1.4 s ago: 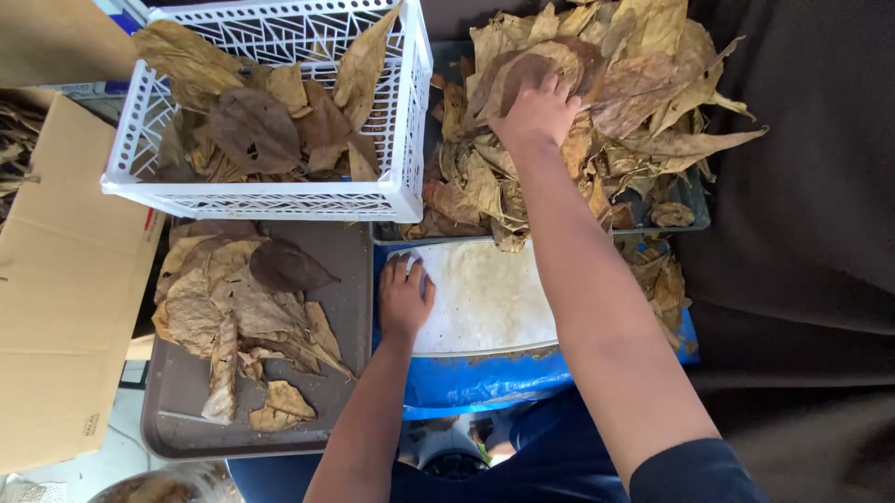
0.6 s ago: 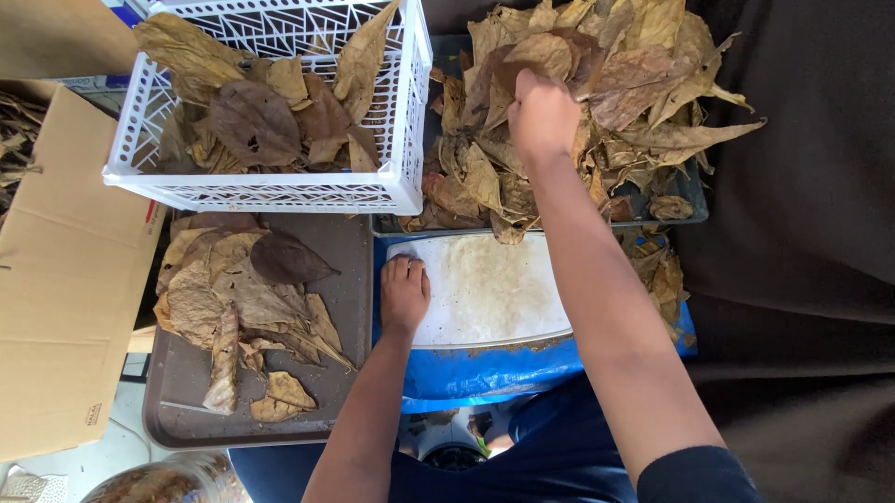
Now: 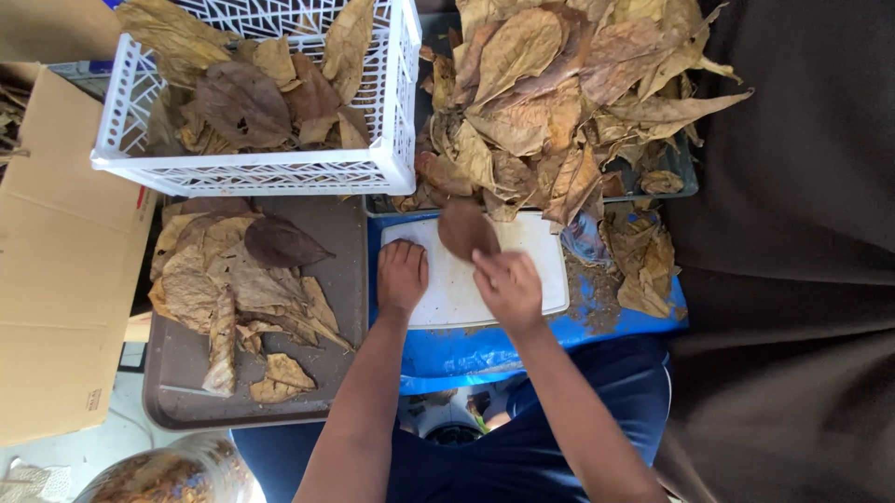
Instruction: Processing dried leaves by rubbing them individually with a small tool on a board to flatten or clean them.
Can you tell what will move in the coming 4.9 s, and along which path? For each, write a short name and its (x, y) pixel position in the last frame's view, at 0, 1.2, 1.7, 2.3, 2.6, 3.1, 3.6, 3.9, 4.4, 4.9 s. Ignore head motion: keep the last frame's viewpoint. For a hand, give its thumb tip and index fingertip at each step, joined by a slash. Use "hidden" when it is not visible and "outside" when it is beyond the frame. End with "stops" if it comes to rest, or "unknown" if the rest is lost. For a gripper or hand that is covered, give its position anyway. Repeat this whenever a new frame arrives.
small oval brown leaf: (467, 232) (454, 256) (454, 257) (455, 257) (457, 258) (460, 252) (459, 259) (460, 258) (457, 259) (462, 251)
small blue-grey cloth: (585, 240) (584, 225) (517, 289) (487, 311) (487, 255) (457, 278) (458, 232) (462, 252) (451, 228) (454, 277)
left hand: (425, 250)/(421, 252) (453, 276)/(437, 252) (452, 278)/(444, 250) (455, 279)/(444, 249) (464, 287)/(448, 251) (466, 288)/(451, 245) (468, 290)/(442, 228) (472, 294)/(450, 237) (472, 295)/(442, 230) (470, 294)/(445, 231)
right hand: (480, 263)/(471, 257) (588, 232)/(603, 221) (539, 275)/(534, 260) (487, 323)/(486, 299) (494, 272)/(492, 252) (469, 286)/(462, 276) (467, 237)/(462, 236) (477, 263)/(469, 258) (461, 229)/(454, 223) (466, 276)/(460, 270)

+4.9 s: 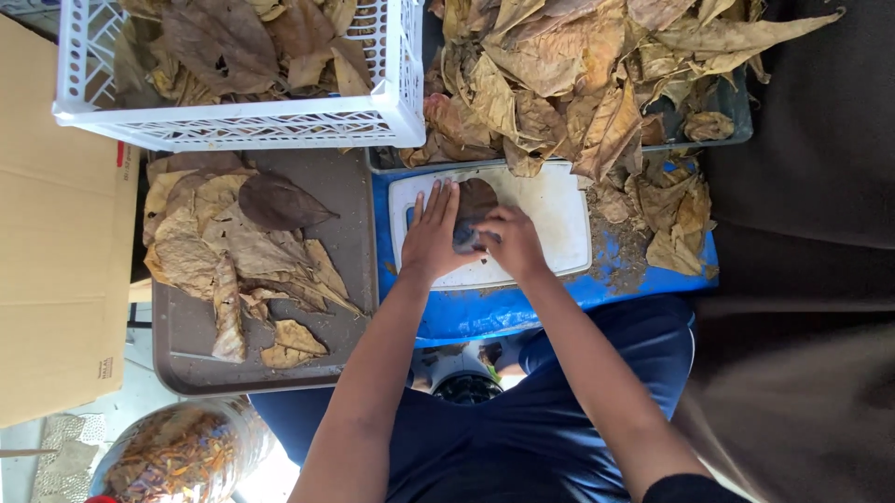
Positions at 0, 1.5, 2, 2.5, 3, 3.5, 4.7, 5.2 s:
small blue-grey cloth: (468, 235) (471, 237) (470, 205) (466, 180) (473, 232) (469, 180) (465, 204) (470, 231)
right hand: (481, 234)/(475, 228) (486, 237)/(481, 230) (485, 202)/(478, 195) (477, 177)/(473, 172) (488, 235)/(483, 228) (480, 182)/(482, 177) (474, 200)/(470, 194) (483, 230)/(481, 221)

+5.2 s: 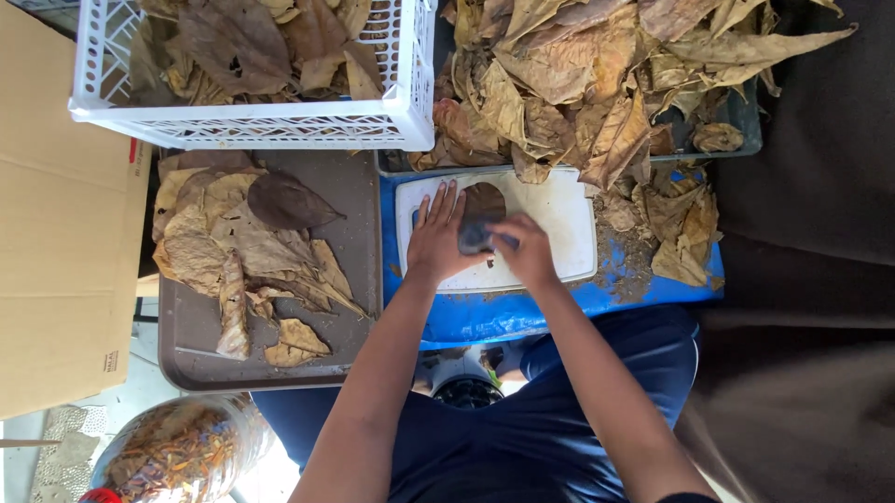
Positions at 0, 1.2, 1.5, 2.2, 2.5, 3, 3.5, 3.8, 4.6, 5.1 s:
small blue-grey cloth: (477, 238) (474, 183) (479, 232) (480, 219) (476, 214) (477, 222) (469, 181) (493, 185) (545, 209) (549, 208)
left hand: (492, 256)/(465, 193) (496, 256)/(462, 187) (492, 255)/(463, 191) (494, 256)/(460, 190) (493, 255)/(462, 191) (493, 255)/(459, 189) (494, 255)/(457, 186) (494, 257)/(476, 196) (484, 225)/(497, 220) (482, 230)/(493, 227)
right hand: (490, 237)/(488, 228) (487, 180)/(481, 167) (492, 240)/(482, 225) (496, 223)/(488, 211) (486, 217)/(479, 209) (492, 227)/(485, 216) (480, 178)/(483, 182) (487, 171)/(509, 152) (553, 220)/(553, 206) (557, 219)/(556, 205)

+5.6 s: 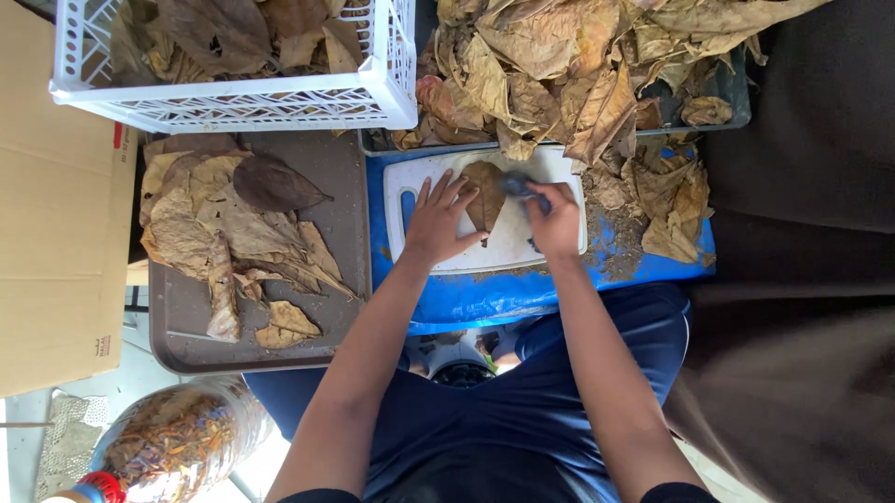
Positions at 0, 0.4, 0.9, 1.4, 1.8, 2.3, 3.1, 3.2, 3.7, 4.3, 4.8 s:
small blue-grey cloth: (523, 189) (475, 219) (481, 163) (472, 169) (478, 208) (478, 160) (469, 161) (473, 159) (478, 204) (477, 224) (472, 161)
left hand: (488, 230)/(478, 190) (491, 234)/(458, 165) stops
right hand: (531, 199)/(528, 184) (484, 213)/(470, 204) (488, 164)/(499, 160) (489, 167)/(475, 159) (497, 210)/(483, 196) (479, 146)/(483, 143) (485, 155)/(492, 126) (493, 150)/(494, 128) (490, 204)/(477, 197) (496, 225)/(481, 216) (492, 153)/(492, 140)

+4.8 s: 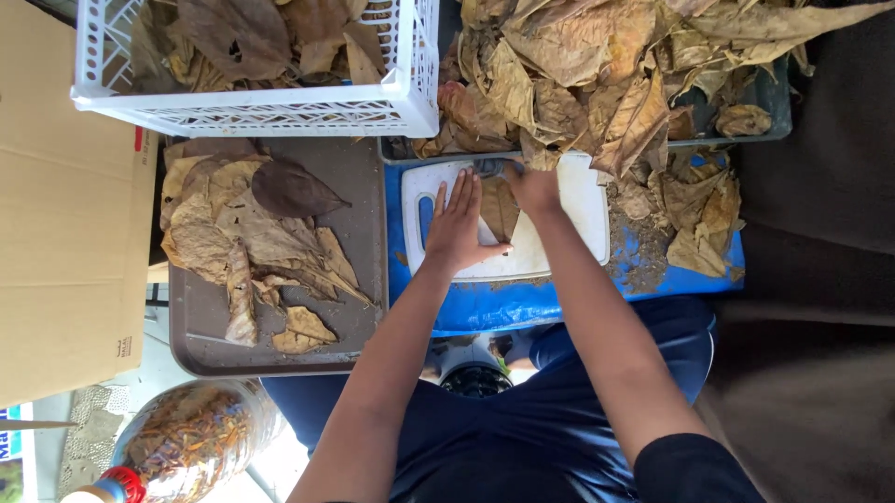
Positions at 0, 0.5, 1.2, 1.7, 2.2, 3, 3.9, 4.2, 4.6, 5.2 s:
small blue-grey cloth: (492, 168) (495, 216) (495, 232) (495, 175) (494, 182) (493, 174) (491, 169) (498, 229) (496, 184) (497, 229)
right hand: (513, 160)/(513, 147) (507, 216)/(499, 210) (511, 235)/(502, 226) (511, 181)/(500, 167) (507, 184)/(492, 178) (511, 175)/(495, 167) (508, 169)/(497, 161) (517, 235)/(499, 222) (501, 197)/(494, 189) (510, 234)/(502, 225)

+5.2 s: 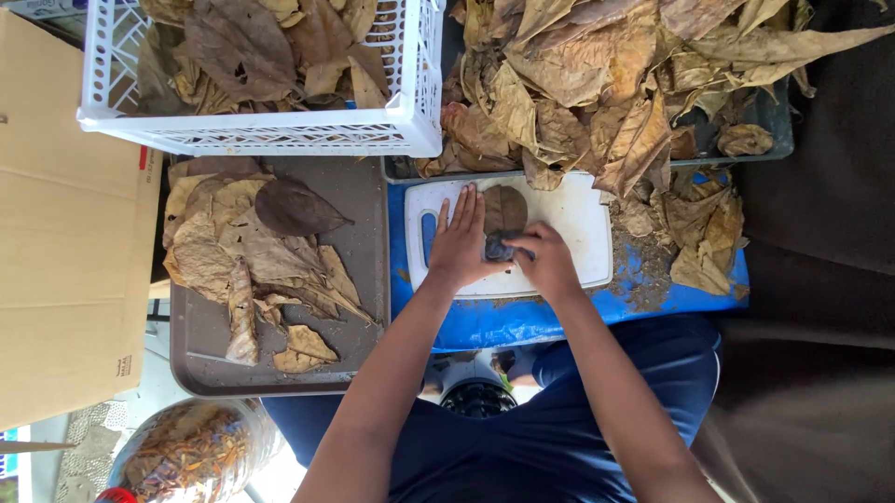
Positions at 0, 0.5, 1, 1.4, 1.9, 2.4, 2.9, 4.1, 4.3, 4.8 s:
small oval brown leaf: (505, 212) (502, 228) (501, 225) (504, 227) (499, 212) (306, 202) (271, 232) stops
small blue-grey cloth: (501, 247) (501, 197) (503, 206) (508, 192) (555, 225) (555, 225) (555, 221) (558, 220) (557, 220) (575, 248)
oval tan leaf: (548, 17) (548, 17) (548, 17) (548, 17) (548, 17) (548, 17) (548, 17) outside outside (552, 240)
left hand: (513, 262)/(482, 195) (517, 265)/(483, 195) (514, 264)/(487, 194) (513, 264)/(506, 202) (495, 240)/(497, 220) (303, 245)/(302, 205) (358, 221)/(349, 190) (543, 4)/outside (543, 11)/(563, 2) (517, 276)/(542, 253)
right hand: (514, 253)/(506, 244) (509, 200)/(500, 188) (510, 215)/(506, 208) (516, 198)/(517, 188) (564, 233)/(564, 224) stops

